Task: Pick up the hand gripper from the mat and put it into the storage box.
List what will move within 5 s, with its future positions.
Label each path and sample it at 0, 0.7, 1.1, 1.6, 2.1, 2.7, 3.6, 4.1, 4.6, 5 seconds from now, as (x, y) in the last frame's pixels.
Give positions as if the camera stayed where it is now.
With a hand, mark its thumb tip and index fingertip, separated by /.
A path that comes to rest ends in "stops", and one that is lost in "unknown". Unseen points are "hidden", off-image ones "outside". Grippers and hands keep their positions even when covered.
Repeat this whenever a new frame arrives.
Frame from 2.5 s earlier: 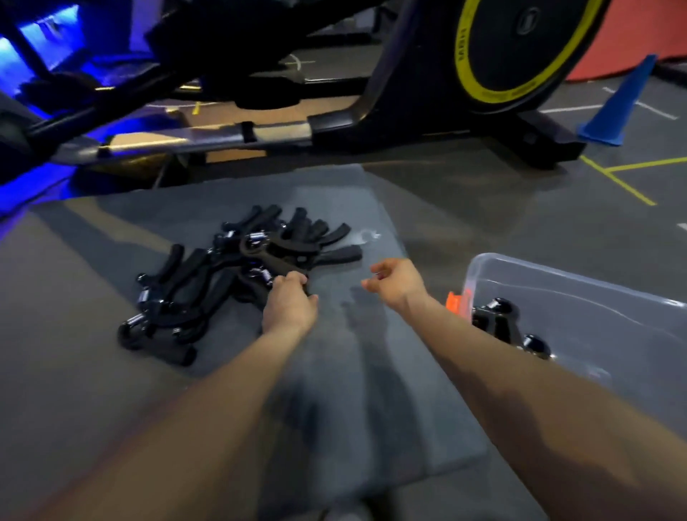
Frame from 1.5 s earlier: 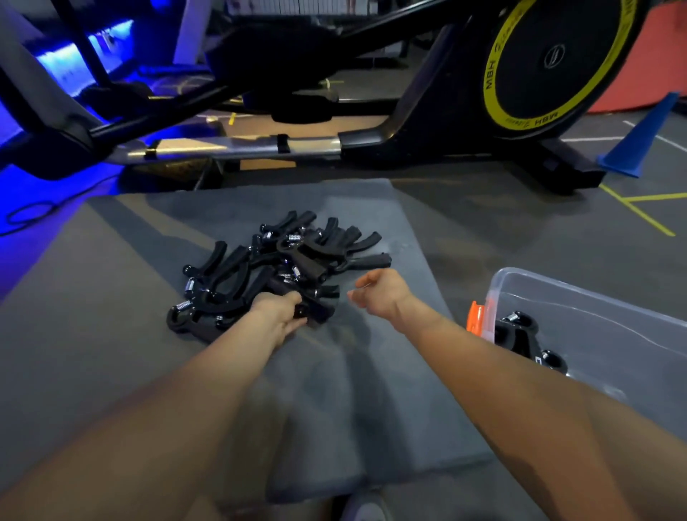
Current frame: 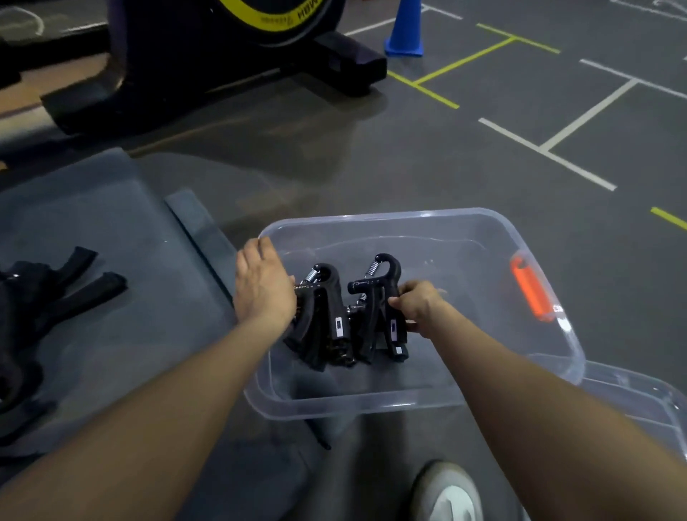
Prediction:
black hand gripper: (381, 306) (378, 316) (373, 322) (373, 322) (373, 322) (373, 322) (373, 322) (373, 322) (373, 322) hidden
black hand gripper: hidden hidden hidden outside outside outside (70, 282) (351, 266) (396, 300) (377, 309)
left hand: (289, 272)/(260, 232) (286, 272)/(257, 232) (283, 271)/(261, 237) (67, 338)/(56, 317) outside outside (112, 241)/(114, 259) (277, 289)/(269, 263) (334, 322)/(328, 279) (343, 327)/(332, 289)
right hand: (388, 302)/(392, 296) (387, 316)/(381, 306) (383, 295)/(383, 275) (161, 305)/(180, 285) (14, 408)/(44, 380) (20, 398)/outside (190, 297)/(177, 248) (370, 263)/(365, 260) (401, 307)/(403, 298) (389, 316)/(385, 309)

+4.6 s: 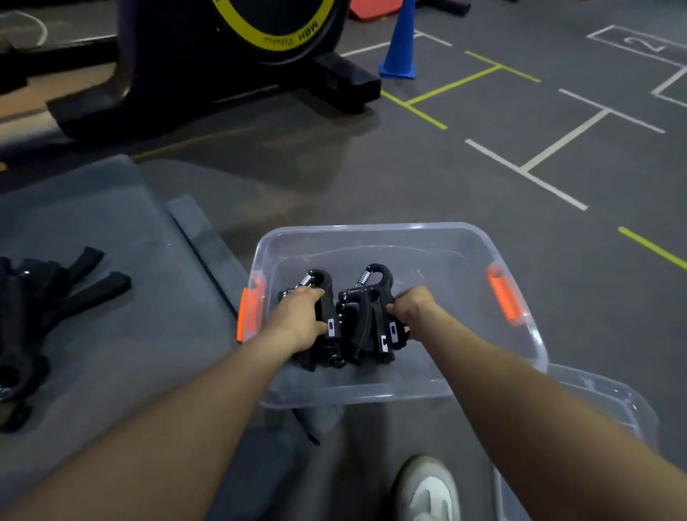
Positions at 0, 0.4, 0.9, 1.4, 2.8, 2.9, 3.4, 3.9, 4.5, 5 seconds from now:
black hand gripper: (383, 304) (366, 313) (357, 324) (357, 324) (357, 324) (357, 324) (357, 324) (357, 324) (357, 324) hidden
black hand gripper: outside outside outside outside outside outside (126, 255) (358, 251) (383, 296) (371, 312)
left hand: (326, 323)/(321, 284) (334, 328)/(325, 293) (333, 319)/(325, 288) (149, 285)/(131, 263) outside outside (78, 249)/(86, 245) (319, 256)/(302, 220) (337, 328)/(326, 281) (335, 334)/(327, 286)
right hand: (388, 311)/(390, 304) (376, 320)/(373, 314) (378, 303)/(380, 293) (205, 254)/(229, 239) (54, 311)/(75, 295) (48, 295)/(66, 273) (172, 248)/(165, 232) (374, 266)/(383, 271) (385, 306)/(390, 311) (377, 315)/(377, 314)

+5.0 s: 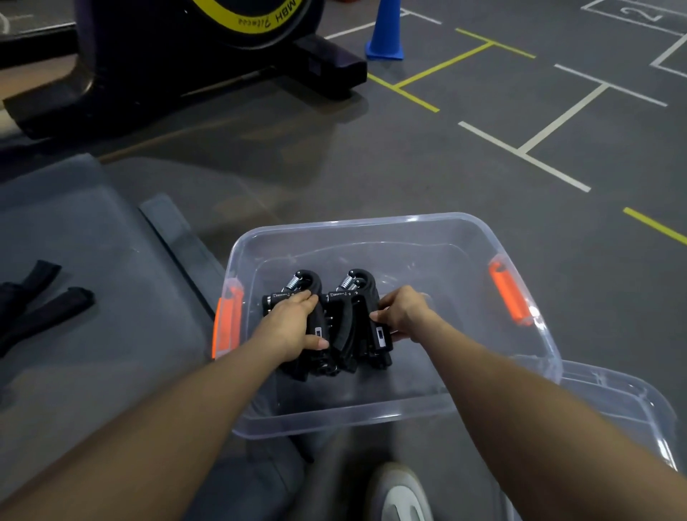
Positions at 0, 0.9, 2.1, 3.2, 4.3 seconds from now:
black hand gripper: outside outside outside (352, 253) (408, 317)
left hand: (325, 342)/(314, 289) (68, 323)/(65, 288) outside (277, 283)/(270, 250) (389, 332)/(373, 278)
right hand: (370, 318)/(371, 316) (121, 284)/(143, 253) (11, 335)/(3, 326) (377, 254)/(368, 266) (424, 321)/(414, 320)

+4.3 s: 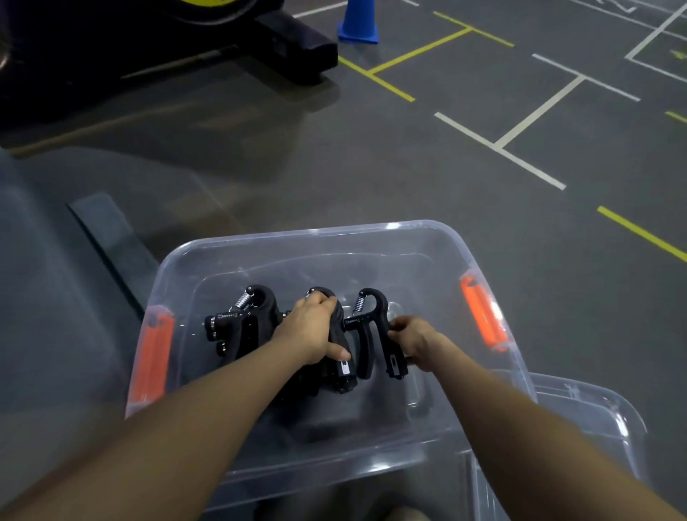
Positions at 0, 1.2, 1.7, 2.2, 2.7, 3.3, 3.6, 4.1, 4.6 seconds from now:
black hand gripper: outside outside outside outside outside (339, 252) (387, 297) (386, 332) (380, 334)
left hand: (350, 355)/(334, 291) outside outside outside outside (275, 249)/(248, 213) (353, 324)/(337, 276) (354, 369)/(345, 308) (353, 370)/(342, 306)
right hand: (392, 336)/(381, 334) (1, 319)/(43, 293) outside outside outside (365, 266)/(376, 266) (397, 312)/(420, 316) (393, 332)/(406, 334) (390, 339)/(395, 338)

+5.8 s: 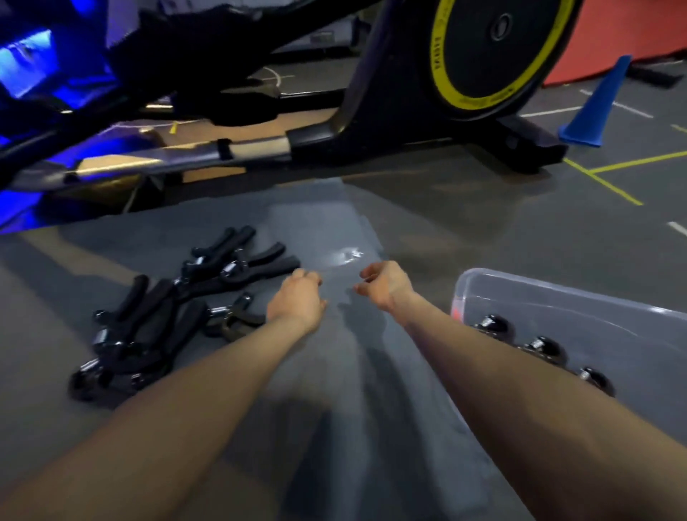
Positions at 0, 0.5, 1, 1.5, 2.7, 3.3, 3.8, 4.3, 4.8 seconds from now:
black hand gripper: (234, 320) (238, 326) (283, 316) (416, 260) (656, 370) (618, 406) (615, 421) stops
left hand: (324, 299)/(318, 280) (252, 328)/(223, 336) (279, 314)/(266, 323) (412, 267)/(398, 248) (613, 379)/(595, 356) (580, 419)/(564, 356) (573, 354)/(562, 329) (386, 282)/(378, 267) (256, 287)/(248, 267)
right hand: (352, 288)/(360, 278) (284, 310)/(295, 301) (313, 300)/(322, 291) (412, 255)/(417, 278) (650, 396)/(661, 389) (631, 420)/(625, 410) (598, 343)/(603, 333) (411, 277)/(420, 265) (303, 285)/(311, 274)

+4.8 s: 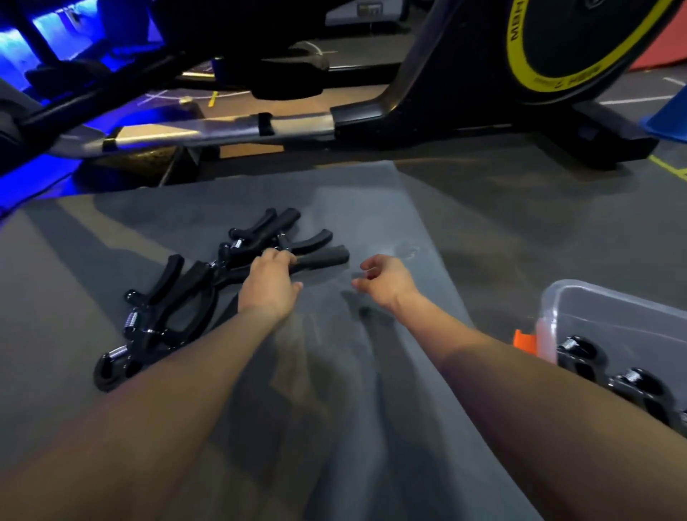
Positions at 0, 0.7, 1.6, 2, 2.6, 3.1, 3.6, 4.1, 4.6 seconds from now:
black hand gripper: (304, 255) (310, 248) outside outside outside outside outside hidden hidden
left hand: (300, 280)/(291, 256) (297, 259)/(292, 250) (672, 290)/(673, 244) outside outside/(684, 405) (671, 383)/(656, 351) (405, 296)/(394, 271) (237, 326)/(223, 300) (204, 357)/(202, 331)
right hand: (354, 282)/(362, 269) (359, 273)/(363, 263) outside outside outside outside (430, 296)/(438, 276) (276, 319)/(289, 299) (263, 334)/(277, 315)

